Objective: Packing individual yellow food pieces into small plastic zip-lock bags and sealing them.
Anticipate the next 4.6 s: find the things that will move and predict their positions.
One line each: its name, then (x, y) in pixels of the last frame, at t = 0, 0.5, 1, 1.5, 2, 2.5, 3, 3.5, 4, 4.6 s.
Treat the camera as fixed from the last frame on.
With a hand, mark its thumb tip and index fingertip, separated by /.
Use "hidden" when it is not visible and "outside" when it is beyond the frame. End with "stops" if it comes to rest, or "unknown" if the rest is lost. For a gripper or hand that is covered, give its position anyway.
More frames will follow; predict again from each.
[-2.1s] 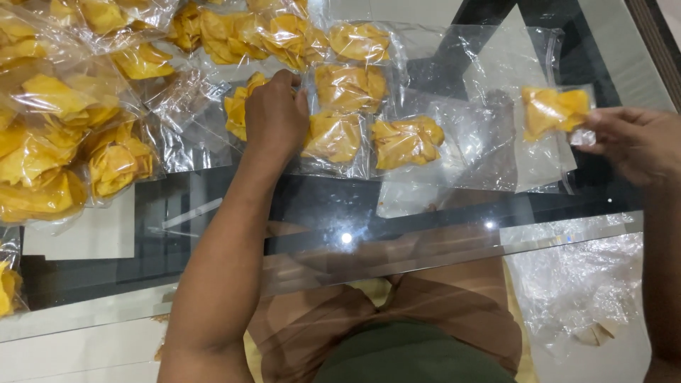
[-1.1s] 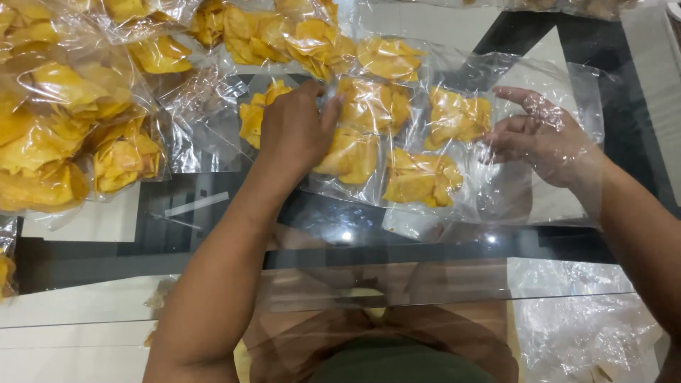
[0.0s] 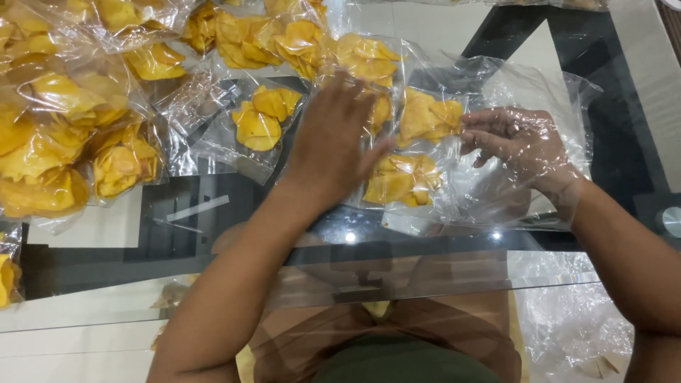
small packet of yellow chips: (262, 119) (262, 119) (262, 119) (262, 119) (262, 119) (260, 121) (301, 143) (415, 150) (413, 174) (417, 177)
left hand: (393, 139)/(373, 96) (434, 194)/(425, 124) (444, 196)/(434, 133) (454, 198)/(440, 125) (363, 150)/(353, 116) (203, 149)/(212, 141) (242, 69)/(230, 71) (394, 92)/(388, 84) (406, 129)/(404, 114) (400, 121)/(414, 99)
right hand: (467, 140)/(463, 121) (463, 143)/(459, 128) (476, 140)/(469, 108) (573, 75)/(601, 43) (613, 52)/(618, 45) (610, 51)/(619, 41) (626, 46)/(625, 34) (438, 112)/(431, 90) (428, 125)/(425, 112) (437, 120)/(430, 103)

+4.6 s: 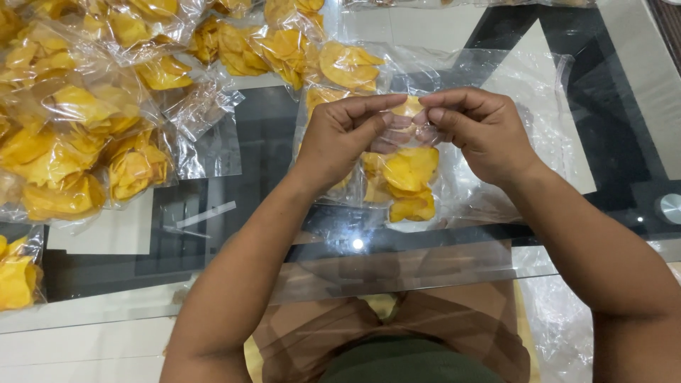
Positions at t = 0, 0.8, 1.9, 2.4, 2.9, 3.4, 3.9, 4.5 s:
small packet of yellow chips: (411, 170) (405, 171) (406, 170) (410, 154) (402, 141) (402, 135) (412, 112) (431, 61)
left hand: (391, 117)/(404, 96) (393, 120)/(393, 111) (395, 124)/(400, 107) (408, 148)/(405, 113) (398, 127)/(396, 113) (396, 115)/(395, 107) (402, 122)/(408, 101) (382, 111)/(368, 65)
right hand: (427, 115)/(420, 100) (434, 121)/(417, 113) (427, 129)/(421, 108) (434, 118)/(430, 100) (426, 128)/(419, 123) (432, 130)/(411, 133) (433, 133)/(423, 112) (457, 92)/(449, 84)

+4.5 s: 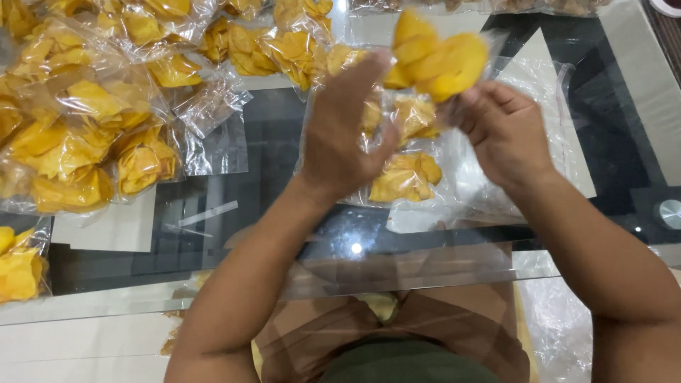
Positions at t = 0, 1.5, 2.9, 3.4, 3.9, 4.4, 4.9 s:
small packet of yellow chips: (438, 64) (592, 108) (419, 42) (427, 50) (417, 66) stops
left hand: (390, 112)/(379, 66) (323, 83)/(306, 102) (327, 78)/(310, 102) (329, 80)/(311, 102) (330, 79)/(312, 103) (333, 85)/(312, 103) (370, 103)/(343, 84)
right hand: (464, 95)/(455, 87) (621, 124)/(637, 113) (476, 90)/(469, 79) (472, 106)/(465, 84) (469, 114)/(463, 92) (481, 118)/(466, 97) (472, 119)/(458, 90)

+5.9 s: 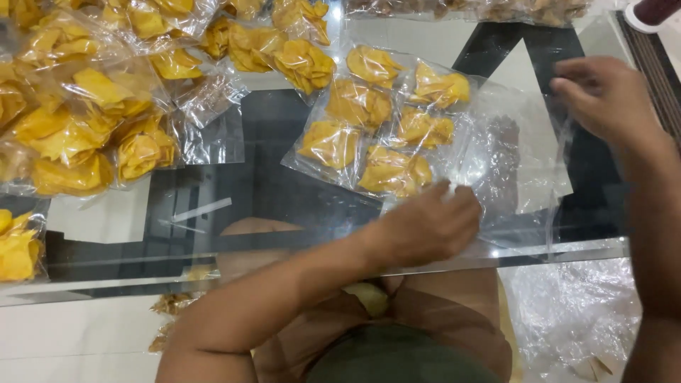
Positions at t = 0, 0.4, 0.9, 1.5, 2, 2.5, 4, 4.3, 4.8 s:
small packet of yellow chips: (425, 129) (424, 129) (414, 147) (405, 155) (401, 163) (402, 169) (400, 164) (407, 129) (418, 82)
small packet of yellow chips: (439, 86) (442, 88) (457, 114) (453, 127) (450, 145) (458, 159) (456, 152) (454, 118) (453, 74)
large clear bag with chip packets: (434, 144) (431, 148) (438, 168) (433, 164) (395, 139) (395, 147) (399, 133) (438, 113) (425, 113)
left hand: (464, 243)/(468, 214) (451, 221)/(450, 232) (400, 234)/(399, 253) (368, 240)/(369, 236) (333, 214)/(339, 232) (322, 201)/(316, 217) (322, 187)/(336, 137) (315, 145)/(338, 119) (350, 90)/(330, 111)
right hand: (557, 84)/(558, 72) (490, 90)/(488, 91) (517, 131)/(508, 129) (523, 155)/(513, 144) (496, 142)/(490, 151) (487, 150)/(485, 166) (475, 162)/(451, 114) (491, 122)/(485, 75) (488, 69)/(481, 79)

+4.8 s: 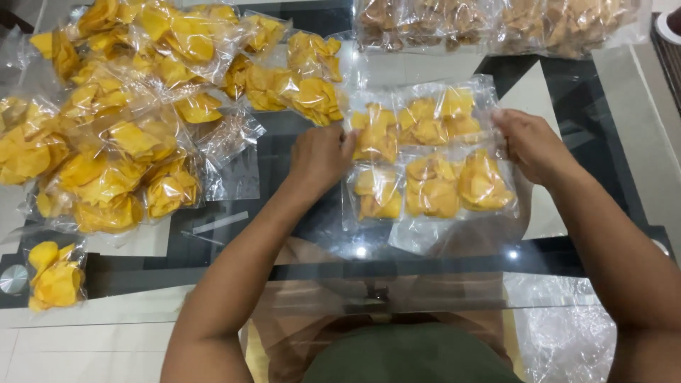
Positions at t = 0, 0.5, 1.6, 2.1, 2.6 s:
large clear bag with chip packets: (428, 157) (429, 155) hidden hidden (270, 6)
left hand: (355, 133)/(337, 151) (336, 10)/outside (306, 70)/(269, 36) (38, 198)/(29, 176) outside
right hand: (492, 115)/(486, 120) (477, 149)/(481, 129) unknown

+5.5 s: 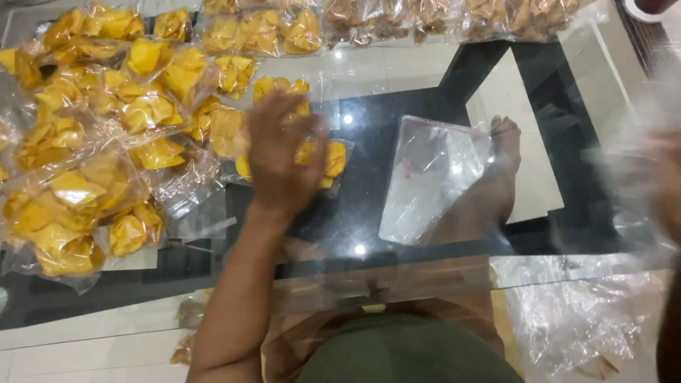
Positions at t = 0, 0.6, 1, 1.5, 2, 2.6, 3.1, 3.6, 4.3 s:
large empty clear plastic bag: (644, 170) (474, 149) (470, 148) (482, 138) stops
small packet of yellow chips: (326, 161) (326, 161) (326, 161) (326, 161) (326, 161) (332, 169) (312, 92) (327, 87) (375, 116)
left hand: (321, 124)/(317, 115) (437, 241)/(420, 217) (358, 104)/(346, 107) (355, 101)/(355, 105) (346, 83)/(347, 85) (321, 185)/(339, 135) (292, 86)/(308, 69) (317, 65)/(322, 63) (367, 91)/(378, 95)
right hand: (649, 141)/(638, 143) (485, 102)/(485, 93) (540, 111)/(558, 100) (392, 250)/(387, 243) (378, 270)/(376, 232) (487, 341)/(506, 357) (479, 224)/(469, 238) (429, 210)/(420, 211) (595, 293)/(587, 285)

